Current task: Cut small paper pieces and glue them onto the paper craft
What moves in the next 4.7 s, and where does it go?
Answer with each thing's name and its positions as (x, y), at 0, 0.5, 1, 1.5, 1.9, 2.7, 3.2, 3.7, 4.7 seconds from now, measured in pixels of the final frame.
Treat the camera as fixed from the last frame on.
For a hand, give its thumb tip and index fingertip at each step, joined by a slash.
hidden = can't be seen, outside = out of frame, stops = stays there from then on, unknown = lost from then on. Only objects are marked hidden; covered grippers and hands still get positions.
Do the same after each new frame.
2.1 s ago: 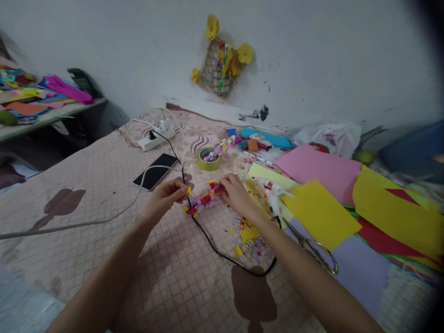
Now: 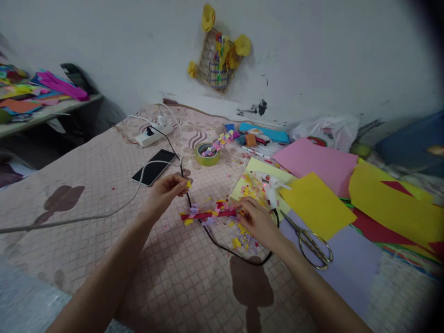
red paper craft strip with colorful decorations: (210, 214) (207, 212) (205, 203) (209, 202) (219, 201) (217, 198) stops
white hot glue gun: (271, 186) (271, 186) (271, 186) (271, 186) (271, 186) (270, 183) (265, 211) (250, 217) (248, 217)
small yellow paper piece: (189, 185) (193, 186) (191, 189) (204, 198) (218, 203) (216, 199) stops
left hand: (188, 183)/(186, 185) (193, 186)/(190, 188) (191, 188)/(188, 190) (203, 197)/(201, 199) (219, 202)/(216, 204) (216, 201)/(214, 202) stops
right hand: (242, 215)/(233, 210) (233, 216)/(226, 208) (227, 198)/(223, 197) (230, 198)/(224, 197) (233, 197)/(229, 195) (263, 191)/(270, 198) (258, 222)/(253, 216) (246, 228)/(244, 229) (245, 226)/(241, 221)

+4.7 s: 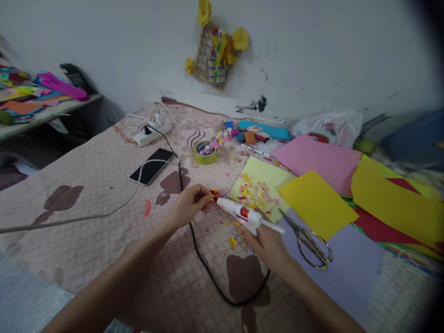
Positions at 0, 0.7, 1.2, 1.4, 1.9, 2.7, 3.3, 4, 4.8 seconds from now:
white hot glue gun: (245, 216) (280, 195) (283, 193) (276, 193) (278, 198) stops
left hand: (213, 198)/(211, 198) (210, 199)/(213, 199) (216, 200)/(219, 200) (215, 197)/(217, 198) (215, 197)/(218, 198) (220, 201)/(221, 198) (221, 203)/(220, 200) (216, 204)/(221, 199) (217, 203)/(222, 199)
right hand: (242, 226)/(239, 220) (272, 207)/(274, 209) (274, 203)/(276, 207) (272, 201)/(273, 203) (243, 222)/(234, 216) (231, 210)/(224, 206) stops

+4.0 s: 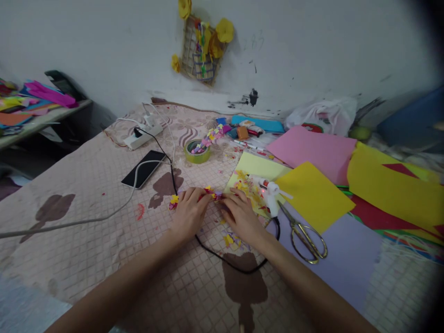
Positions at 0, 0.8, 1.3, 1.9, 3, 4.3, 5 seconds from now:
small yellow paper piece: (228, 240) (228, 240) (228, 240) (228, 240) (228, 240) (229, 239) (229, 219)
left hand: (209, 203)/(214, 198) (210, 202)/(214, 198) (210, 199)/(211, 196) (208, 198)/(207, 192) (227, 245)/(225, 244) (223, 243)/(225, 238) (231, 225)/(226, 227)
right hand: (224, 210)/(217, 204) (224, 210)/(218, 204) (223, 210)/(218, 204) (224, 210)/(218, 204) (249, 231)/(241, 231) (237, 242)/(237, 245) (272, 213)/(282, 210)

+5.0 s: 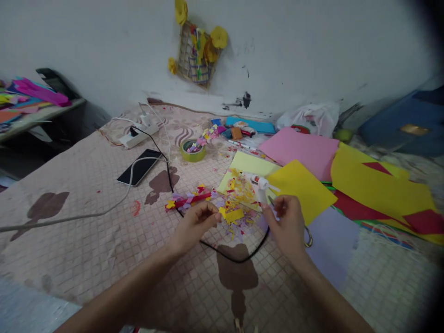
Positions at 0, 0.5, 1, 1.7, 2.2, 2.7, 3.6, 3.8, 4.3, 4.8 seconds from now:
red paper craft strip with colorful decorations: (192, 199) (192, 199) (192, 199) (192, 199) (192, 199) (192, 199) (204, 194) stops
white hot glue gun: (260, 186) (270, 180) (272, 216) (271, 217) (272, 217) (273, 190) (264, 179) stops
small yellow paper piece: (222, 212) (221, 200) (215, 202) (216, 202) (217, 203) (217, 205) (199, 196) (201, 198) (206, 197) (207, 198)
left hand: (224, 216)/(220, 219) (223, 206)/(219, 208) (220, 208)/(216, 211) (221, 208)/(217, 212) (221, 210)/(218, 214) (218, 208)/(212, 214) (195, 200)/(196, 203) (196, 201)/(197, 203) (204, 196)/(203, 199) (205, 197)/(205, 199)
right hand: (262, 205)/(271, 203) (262, 192)/(262, 195) (263, 229)/(266, 241) (264, 233)/(264, 243) (263, 234)/(265, 245) (265, 203)/(268, 212) (222, 197)/(211, 192) (222, 197)/(208, 194) (217, 196)/(207, 192) (215, 195)/(207, 192)

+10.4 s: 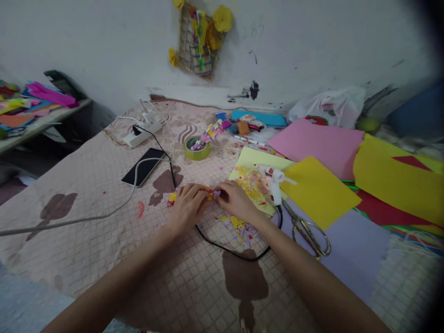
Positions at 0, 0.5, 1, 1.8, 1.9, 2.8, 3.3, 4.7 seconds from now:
red paper craft strip with colorful decorations: (210, 193) (211, 193) (210, 193) (197, 197) (196, 198) (197, 194) (195, 180) (199, 196)
small yellow paper rectangle: (237, 222) (237, 222) (237, 222) (237, 222) (237, 222) (237, 222) (237, 222) (254, 216)
metal scissors: (305, 228) (305, 228) (305, 228) (305, 228) (305, 228) (297, 231) (302, 233) (315, 244)
left hand: (209, 201)/(211, 199) (208, 201)/(211, 198) (209, 199)/(209, 199) (188, 204)/(187, 191) (186, 205)/(185, 192) (184, 200)/(190, 186) (191, 189)/(188, 175) (235, 216)/(240, 211)
right hand: (216, 197)/(213, 194) (214, 199)/(214, 195) (215, 198)/(214, 195) (221, 198)/(215, 194) (221, 198)/(215, 194) (282, 226)/(274, 215) (303, 222)/(297, 214) (261, 218)/(264, 223)

